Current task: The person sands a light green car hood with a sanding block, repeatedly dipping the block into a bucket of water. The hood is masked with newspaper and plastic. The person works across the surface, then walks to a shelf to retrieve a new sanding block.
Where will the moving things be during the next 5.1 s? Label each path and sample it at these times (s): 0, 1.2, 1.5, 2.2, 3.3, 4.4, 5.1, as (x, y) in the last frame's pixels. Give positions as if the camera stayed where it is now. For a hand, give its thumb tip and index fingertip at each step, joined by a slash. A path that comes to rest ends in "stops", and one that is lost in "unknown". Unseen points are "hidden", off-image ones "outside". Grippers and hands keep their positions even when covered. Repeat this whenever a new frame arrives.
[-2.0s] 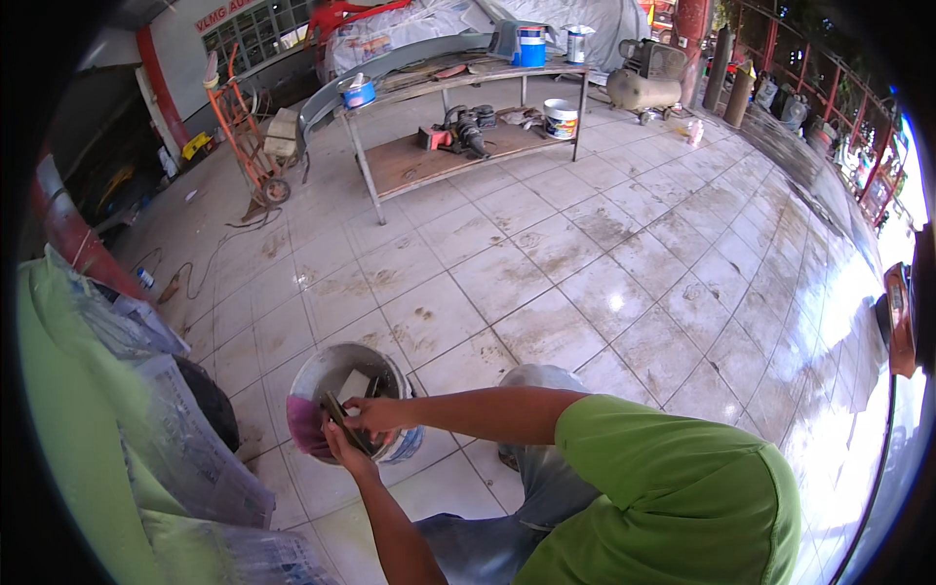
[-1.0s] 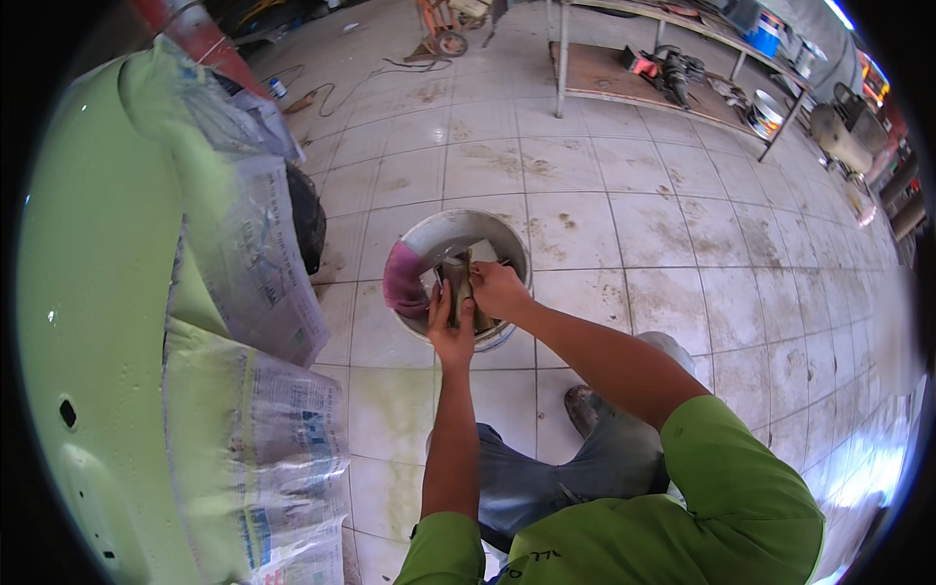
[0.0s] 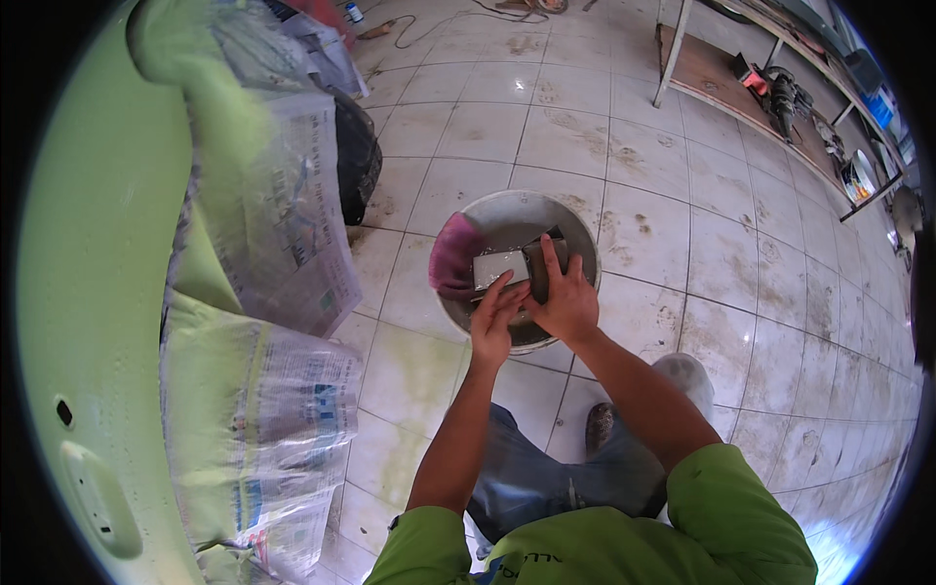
dark sandpaper-wrapped sanding block: (544, 268) (535, 247) hidden hidden hidden hidden hidden
left hand: (514, 305)/(511, 271) (598, 142)/(578, 154) (588, 193)/(563, 206) (489, 29)/(473, 49) outside outside outside
right hand: (526, 301)/(547, 236) (815, 302)/(819, 303) (815, 196)/(811, 203) (688, 33)/(684, 42) outside outside outside

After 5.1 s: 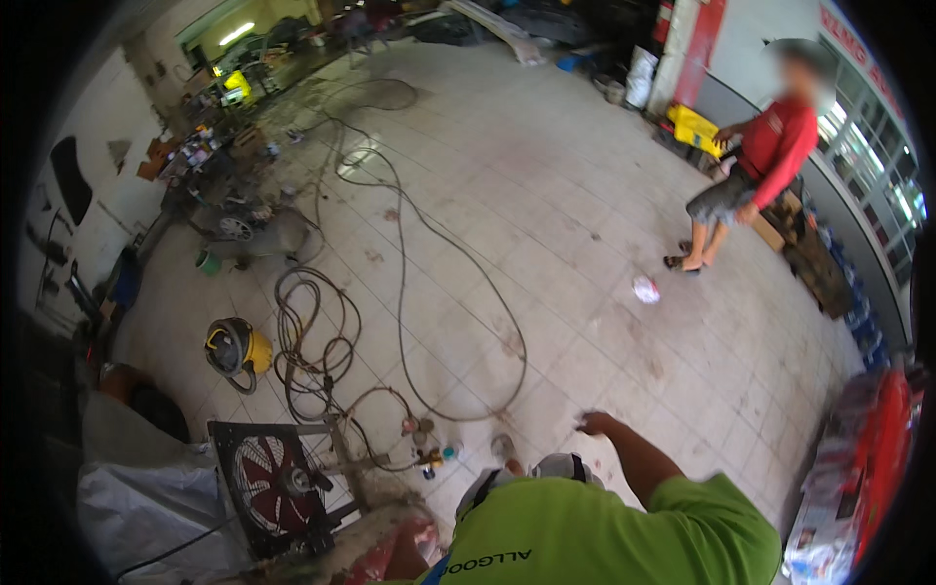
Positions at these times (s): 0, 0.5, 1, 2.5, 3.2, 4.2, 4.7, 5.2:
left hand: (438, 518)/(432, 523) (400, 341)/(392, 344) (364, 353)/(368, 367) (270, 167)/(269, 173) (247, 175)/(249, 178) (219, 163)/(221, 165) (220, 155)/(223, 156) (228, 144)/(230, 145)
right hand: (570, 427)/(577, 413) (575, 361)/(580, 370) (398, 156)/(399, 156) (358, 131)/(360, 130) (264, 108)/(266, 109) (181, 137)/(180, 136) (159, 143)/(159, 144) (158, 125)/(157, 127)

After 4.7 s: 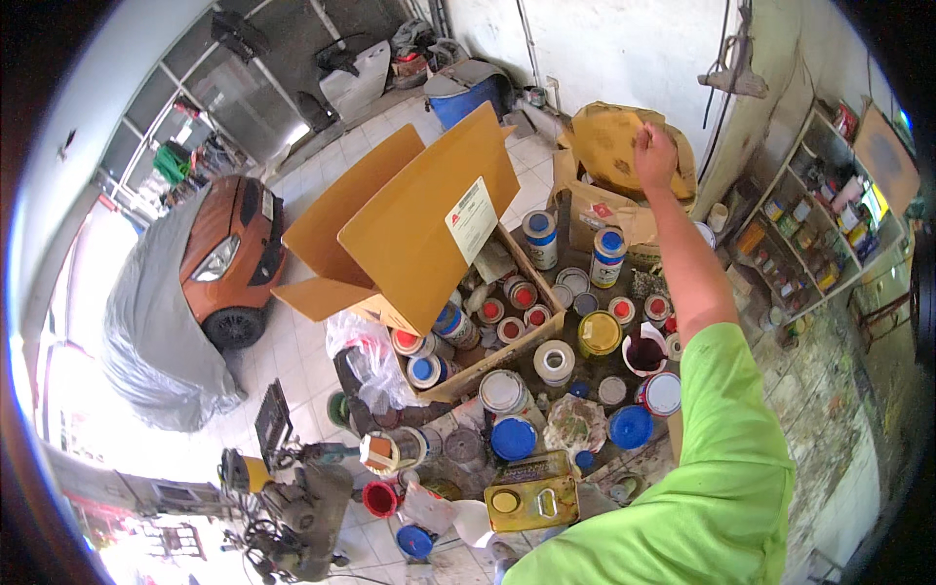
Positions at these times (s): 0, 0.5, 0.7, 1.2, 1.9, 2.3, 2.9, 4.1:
black sandpaper sheet with yellow backing: (614, 146) (480, 230) outside outside outside outside outside outside
left hand: (448, 536)/(449, 537) outside outside outside outside outside outside outside
right hand: (633, 127)/(637, 127) (495, 202)/(491, 194) (339, 579)/(329, 562) outside outside outside outside outside

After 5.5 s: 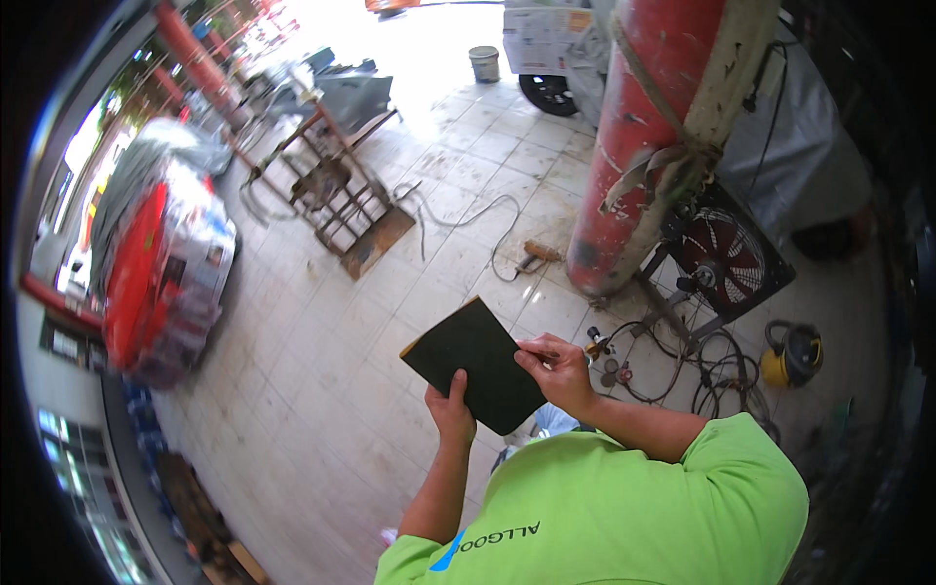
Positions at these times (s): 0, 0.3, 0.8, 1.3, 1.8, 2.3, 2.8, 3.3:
black sandpaper sheet with yellow backing: (477, 366) (442, 271) (373, 178) (414, 106) (450, 61) (449, 45) (449, 26) (444, 24)
left hand: (457, 372)/(453, 360) (429, 273)/(426, 268) (363, 183)/(362, 183) (400, 118)/(404, 116) (431, 67)/(433, 62) (437, 53)/(435, 48) (431, 33)/(433, 26) (427, 28)/(430, 18)
right hand: (516, 356)/(514, 346) (475, 263)/(474, 255) (397, 164)/(397, 163) (432, 99)/(433, 99) (466, 58)/(467, 55) (458, 39)/(457, 38) (460, 26)/(459, 24) (457, 24)/(456, 23)

